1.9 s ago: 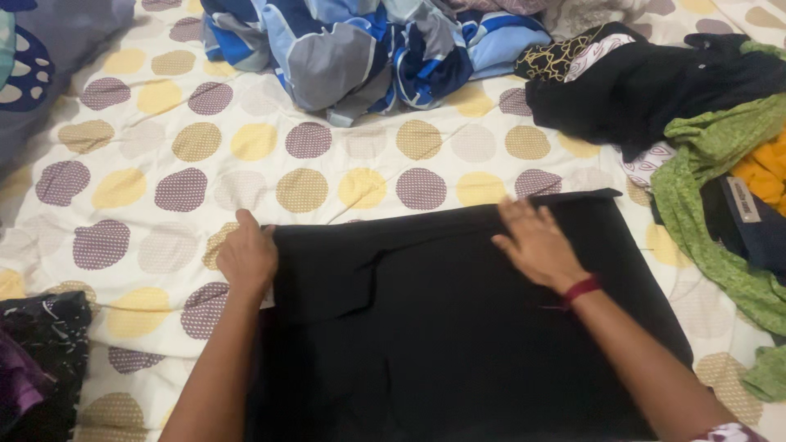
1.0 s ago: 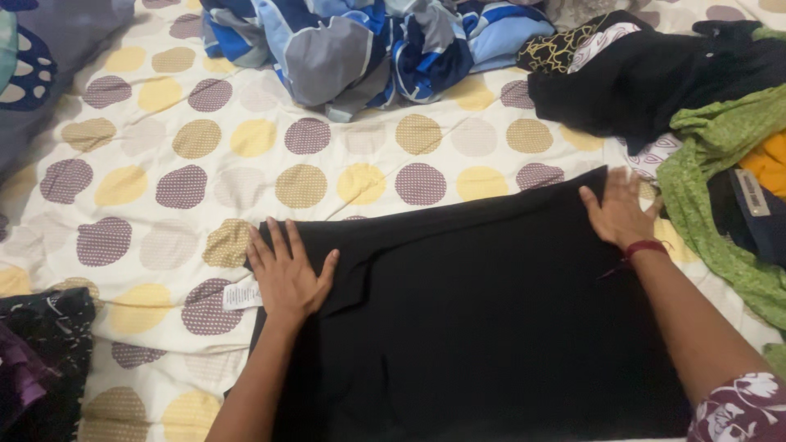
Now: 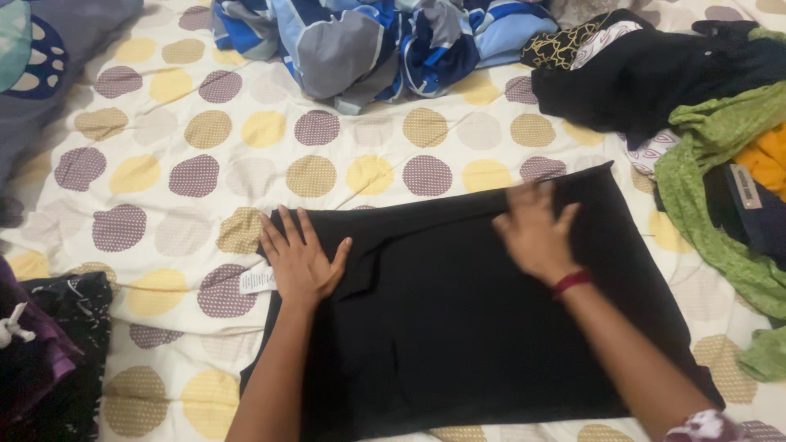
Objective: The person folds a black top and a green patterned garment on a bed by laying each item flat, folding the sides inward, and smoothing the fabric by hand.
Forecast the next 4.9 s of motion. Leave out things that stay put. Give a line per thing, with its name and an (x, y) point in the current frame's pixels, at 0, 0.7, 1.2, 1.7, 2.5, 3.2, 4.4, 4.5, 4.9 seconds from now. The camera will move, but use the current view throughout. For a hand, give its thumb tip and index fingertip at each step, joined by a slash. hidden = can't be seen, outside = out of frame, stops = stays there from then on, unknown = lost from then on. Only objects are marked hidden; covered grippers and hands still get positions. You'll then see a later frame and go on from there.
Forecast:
black top: (467, 309) (446, 305) (441, 315) (450, 325) (467, 327) (450, 286) (439, 272) stops
left hand: (347, 239)/(296, 209) (330, 253)/(298, 219) (327, 331)/(314, 290) outside/(327, 415) (260, 431)/(269, 419) (276, 268)/(286, 256) (330, 259)/(318, 226) stops
right hand: (500, 219)/(517, 186) (588, 257)/(621, 232) (601, 322)/(620, 282) (580, 435)/(548, 375) (734, 431)/(643, 389) (619, 208)/(617, 200) (567, 229)/(580, 194) (567, 230)/(579, 195) (446, 246)/(460, 222)

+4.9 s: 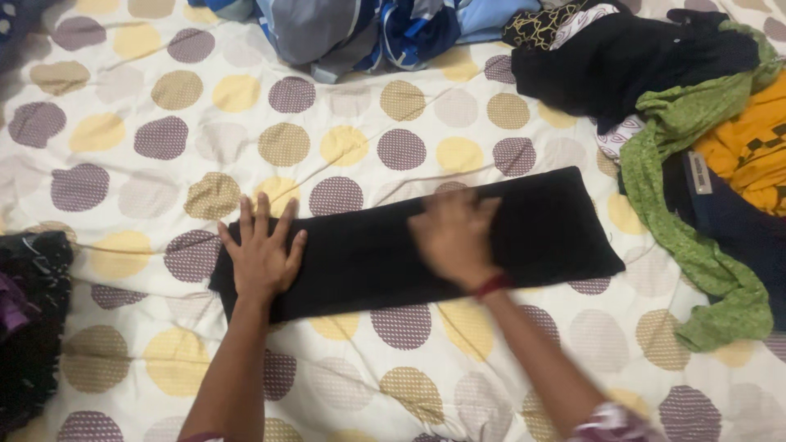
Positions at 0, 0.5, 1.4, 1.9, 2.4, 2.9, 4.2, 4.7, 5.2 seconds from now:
black top: (408, 249) (411, 252) (408, 253) (407, 254) (410, 253) (403, 254) (420, 247) (487, 253) (508, 242)
left hand: (303, 233)/(293, 201) (301, 234)/(291, 200) (442, 254)/(408, 213) (280, 258)/(244, 226) (280, 257)/(245, 225) (280, 259)/(245, 227) (246, 247)/(244, 244) (484, 178)/(459, 158) (483, 251)/(472, 205)
right hand: (418, 225)/(433, 203) (442, 235)/(449, 198) (529, 209)/(543, 179) (528, 208)/(543, 179) (357, 259)/(377, 211) (536, 230)/(569, 202) (378, 260)/(386, 218) (562, 182)/(509, 193) (586, 211)/(569, 214)

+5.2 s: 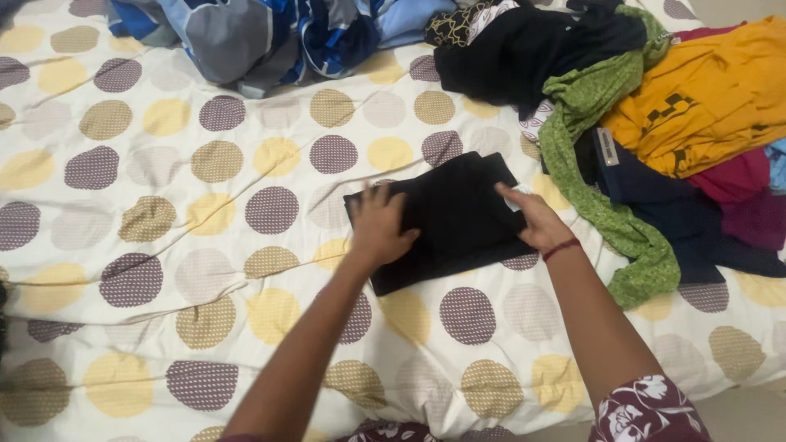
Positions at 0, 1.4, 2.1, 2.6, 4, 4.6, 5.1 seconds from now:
black top: (442, 223) (376, 229) (361, 233) (351, 237) (351, 233) (388, 234) (396, 226)
left hand: (419, 235)/(404, 193) (319, 251)/(302, 189) (328, 223)/(320, 188) (313, 233)/(289, 191) (298, 260)/(273, 208) (362, 232)/(324, 167) (455, 255)/(440, 201)
right hand: (509, 185)/(497, 190) (386, 231)/(394, 192) (333, 230)/(332, 194) (376, 211)/(397, 174) (351, 232)/(352, 198) (401, 200)/(390, 195) (443, 189)/(428, 193)

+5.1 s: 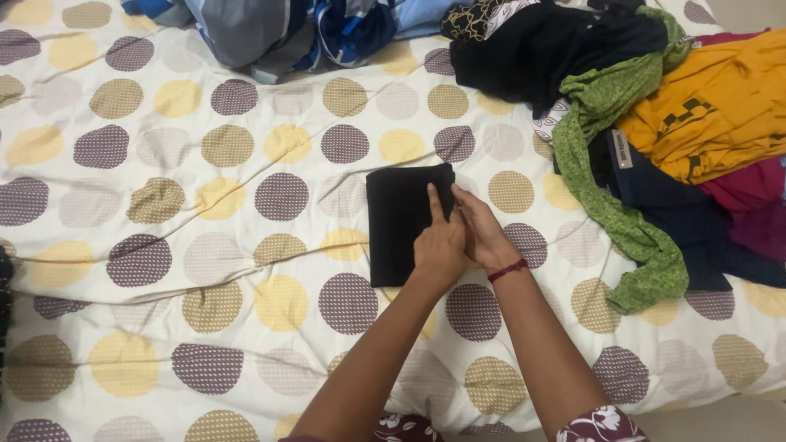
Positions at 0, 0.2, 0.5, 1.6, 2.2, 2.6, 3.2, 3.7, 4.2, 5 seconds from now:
black top: (408, 221) (411, 223) (417, 219) (422, 227) (379, 258) (170, 329) outside outside outside outside
left hand: (466, 252)/(453, 197) (458, 264)/(460, 207) (430, 235)/(431, 214) (408, 238)/(372, 227) (361, 262)/(371, 228) (63, 376)/(99, 287) outside outside outside outside
right hand: (457, 186)/(441, 189) (450, 189)/(441, 194) (453, 191)/(457, 179) (444, 201)/(457, 190) (396, 218)/(405, 183) (199, 281)/(195, 245) outside outside outside outside

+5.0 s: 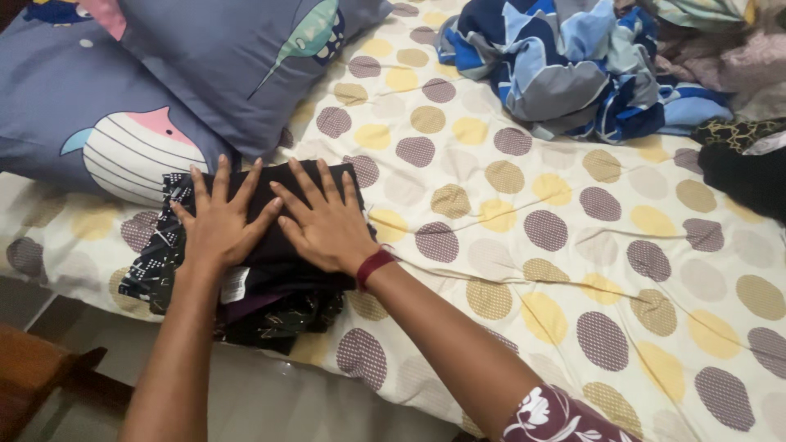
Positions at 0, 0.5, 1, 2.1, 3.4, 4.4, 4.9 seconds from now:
black top: (276, 231) (256, 230) hidden hidden hidden hidden hidden
green patterned garment: outside outside outside outside (640, 339) (697, 324) (691, 357)
left hand: (282, 207)/(259, 163) (245, 220)/(231, 174) (423, 199)/(440, 155) outside/(752, 360) (720, 309)/(722, 254) (770, 241)/outside outside
right hand: (282, 223)/(275, 183) (437, 265)/(452, 216) (734, 358)/(778, 327) outside (762, 324)/(738, 304) outside outside

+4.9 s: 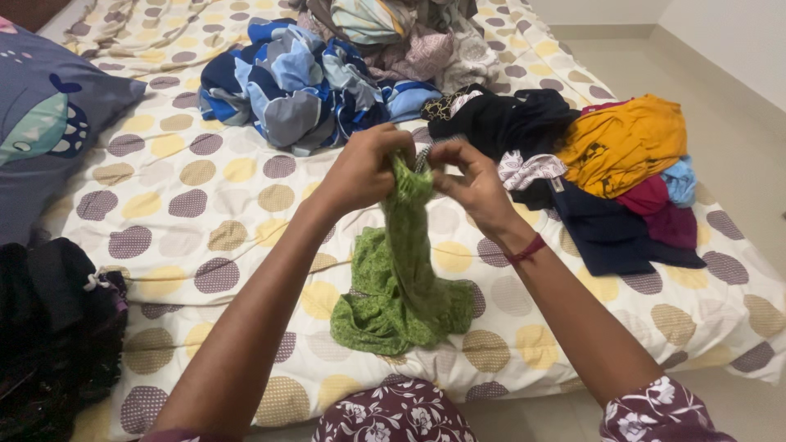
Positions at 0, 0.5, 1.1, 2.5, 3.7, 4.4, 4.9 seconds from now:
green patterned garment: (403, 264) (400, 255) (408, 263) (415, 226) (350, 179) (344, 179) (326, 266)
left hand: (390, 172)/(406, 161) (353, 163)/(370, 155) (433, 208)/(444, 137) (327, 153)/(322, 142) (203, 7)/outside (130, 45)/(138, 21) (142, 174)/(134, 145)
right hand: (436, 184)/(432, 158) (442, 221)/(440, 206) (432, 192)/(437, 155) (500, 197)/(502, 193) (518, 248)/(507, 240) (661, 185)/(661, 176) (501, 276)/(501, 248)

